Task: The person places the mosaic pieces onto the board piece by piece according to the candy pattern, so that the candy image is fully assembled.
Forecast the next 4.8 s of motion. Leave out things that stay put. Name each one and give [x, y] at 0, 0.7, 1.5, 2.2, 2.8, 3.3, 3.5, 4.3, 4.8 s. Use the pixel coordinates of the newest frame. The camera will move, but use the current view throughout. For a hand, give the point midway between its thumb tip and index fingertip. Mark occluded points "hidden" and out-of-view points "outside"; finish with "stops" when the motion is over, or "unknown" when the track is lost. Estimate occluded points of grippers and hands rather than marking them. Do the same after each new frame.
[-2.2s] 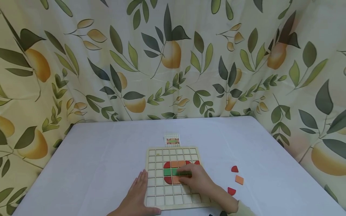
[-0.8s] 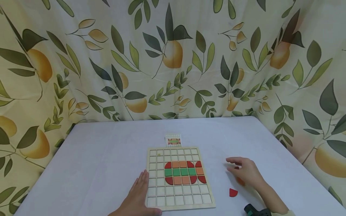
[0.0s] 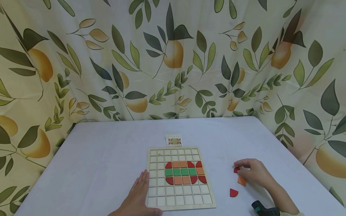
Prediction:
red quarter-circle tile: [237, 170] [228, 169] [220, 167] [222, 170] [217, 169] [206, 165] [200, 165] [183, 165] [174, 164]
right hand: [240, 168] [233, 167] [225, 168] [225, 170] [220, 168] [209, 165] [205, 164] [186, 164] [177, 164]

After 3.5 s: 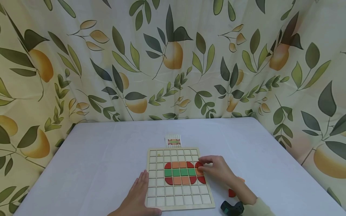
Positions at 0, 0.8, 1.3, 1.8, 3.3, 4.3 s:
red quarter-circle tile: [200, 165] [183, 165] [173, 164] [165, 164] [160, 165] [160, 167]
right hand: [204, 164] [186, 164] [177, 164] [168, 164] [163, 165] [187, 165]

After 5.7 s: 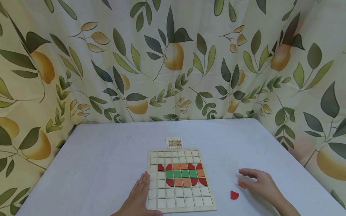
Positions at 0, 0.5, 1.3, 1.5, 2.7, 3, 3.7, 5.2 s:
orange square tile: hidden [242, 183] [239, 181] [234, 179] [207, 173] [199, 171] [184, 169] [163, 173]
right hand: [243, 175] [247, 183] [244, 181] [238, 178] [211, 172] [203, 170] [188, 169] [167, 173]

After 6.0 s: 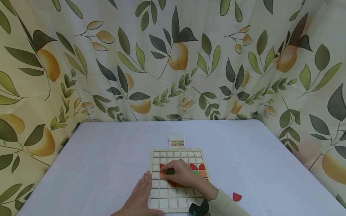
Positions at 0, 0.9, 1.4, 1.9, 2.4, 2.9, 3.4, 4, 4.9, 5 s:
red quarter-circle tile: [237, 197] [237, 197] [237, 197] [237, 197] [237, 197] [237, 196] [234, 190] [229, 187] stops
right hand: [168, 175] [180, 174] [197, 174] [218, 177] [234, 187] [238, 195] [235, 190] [233, 185] [231, 186] [230, 185]

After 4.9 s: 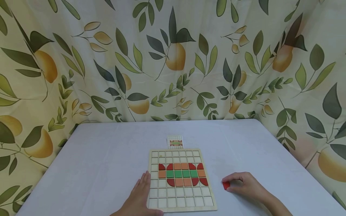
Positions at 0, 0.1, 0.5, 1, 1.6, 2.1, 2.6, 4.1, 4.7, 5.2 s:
red quarter-circle tile: [226, 185] [225, 185] [218, 181] [207, 178] [190, 178] [175, 181] [168, 182] [162, 182] stops
right hand: [229, 184] [228, 184] [221, 180] [210, 177] [193, 176] [178, 179] [171, 183] [166, 181] [166, 181] [193, 181]

